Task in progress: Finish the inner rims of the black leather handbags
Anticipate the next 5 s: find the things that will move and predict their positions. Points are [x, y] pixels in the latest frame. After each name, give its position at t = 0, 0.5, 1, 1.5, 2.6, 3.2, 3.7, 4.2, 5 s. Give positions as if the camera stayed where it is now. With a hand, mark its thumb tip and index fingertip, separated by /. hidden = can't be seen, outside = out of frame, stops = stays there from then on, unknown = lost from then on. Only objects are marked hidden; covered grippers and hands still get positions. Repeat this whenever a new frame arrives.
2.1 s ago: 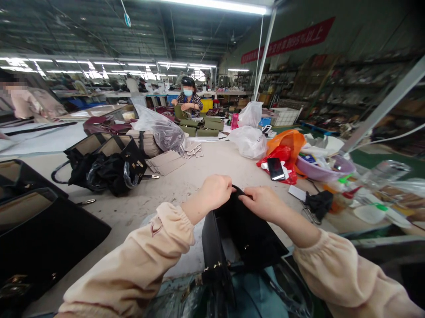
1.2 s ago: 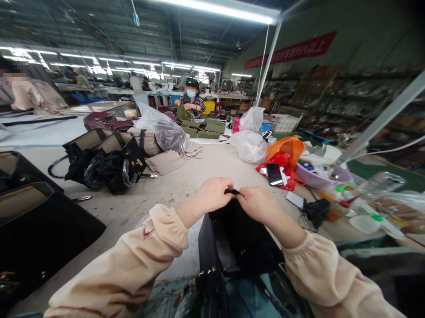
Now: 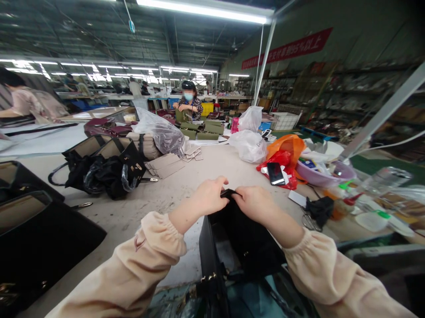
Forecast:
left hand: [226, 200]/[228, 185] [214, 208]/[216, 190] [224, 198]/[225, 195] [222, 195]/[224, 197] [222, 198]/[226, 186] [227, 193]/[225, 200] [226, 193]/[223, 200] [225, 201]/[225, 200] [215, 200]/[214, 200]

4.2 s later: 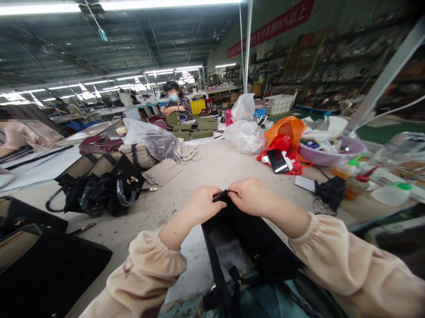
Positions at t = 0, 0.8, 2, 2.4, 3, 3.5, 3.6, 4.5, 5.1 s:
black leather handbag: [244, 247] [244, 251] [233, 264] [234, 262] [234, 262] [229, 268] [230, 267] [236, 263] [237, 266]
left hand: [224, 203]/[224, 202] [212, 204]/[211, 204] [202, 209]/[202, 207] [202, 211]/[198, 211] [199, 205]/[195, 209] [200, 212]/[201, 215] [203, 212]/[201, 209] [213, 207]/[209, 207] [216, 208]/[211, 205]

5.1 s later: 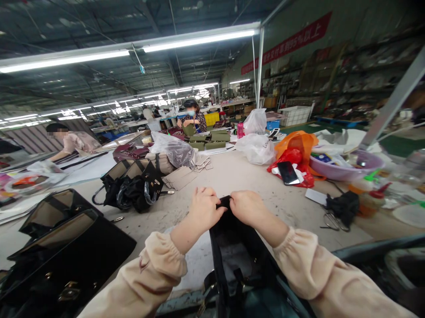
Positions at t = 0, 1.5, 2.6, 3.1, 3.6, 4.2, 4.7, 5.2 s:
black leather handbag: [240, 258] [243, 251] [245, 249] [245, 249] [245, 249] [244, 249] stops
left hand: [224, 209]/[221, 206] [225, 204]/[226, 206] [222, 202]/[224, 204] [221, 202]/[223, 204] [220, 201]/[221, 205] [220, 200]/[220, 205] [220, 201]/[221, 204] [216, 201]/[218, 203]
right hand: [233, 199]/[234, 203] [234, 198]/[235, 204] [231, 198]/[230, 200] [230, 198]/[232, 201] [229, 197]/[232, 202] [230, 197]/[231, 201] [229, 196]/[231, 201] [227, 198]/[220, 193]

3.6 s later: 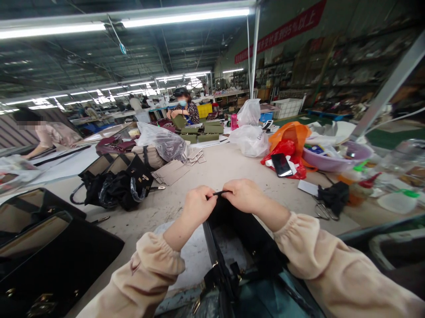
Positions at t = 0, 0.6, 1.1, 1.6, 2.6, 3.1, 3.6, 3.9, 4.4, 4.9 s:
right hand: [223, 192]/[226, 197] [225, 192]/[226, 197] [223, 192]/[225, 197] [221, 193]/[213, 188] [217, 196]/[215, 198] [216, 195]/[217, 196] [219, 194]/[218, 196] [224, 193]/[219, 193] [224, 193]/[216, 187] [219, 195]/[217, 197]

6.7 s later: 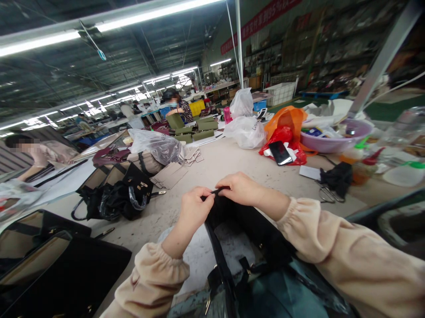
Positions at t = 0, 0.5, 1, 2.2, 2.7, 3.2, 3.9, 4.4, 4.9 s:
left hand: [211, 195]/[214, 197] [210, 195]/[212, 197] [211, 194]/[212, 196] [207, 197]/[209, 197] [203, 202]/[200, 196] [206, 199]/[204, 194] [206, 196]/[207, 194] [206, 199]/[206, 193] [203, 200]/[204, 205]
right hand: [221, 192]/[215, 190] [220, 190]/[218, 192] [220, 191]/[217, 191] [214, 194]/[213, 195] [214, 193]/[216, 194] [214, 193]/[216, 194] [213, 193]/[215, 194] [211, 194]/[213, 195] [210, 195]/[213, 194]

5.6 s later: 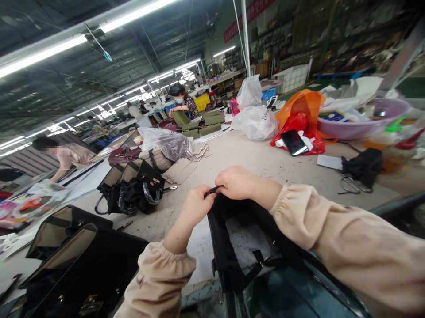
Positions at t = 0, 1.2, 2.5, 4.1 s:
left hand: [213, 195]/[215, 200] [213, 191]/[215, 196] [216, 189]/[214, 195] [229, 185]/[228, 185]

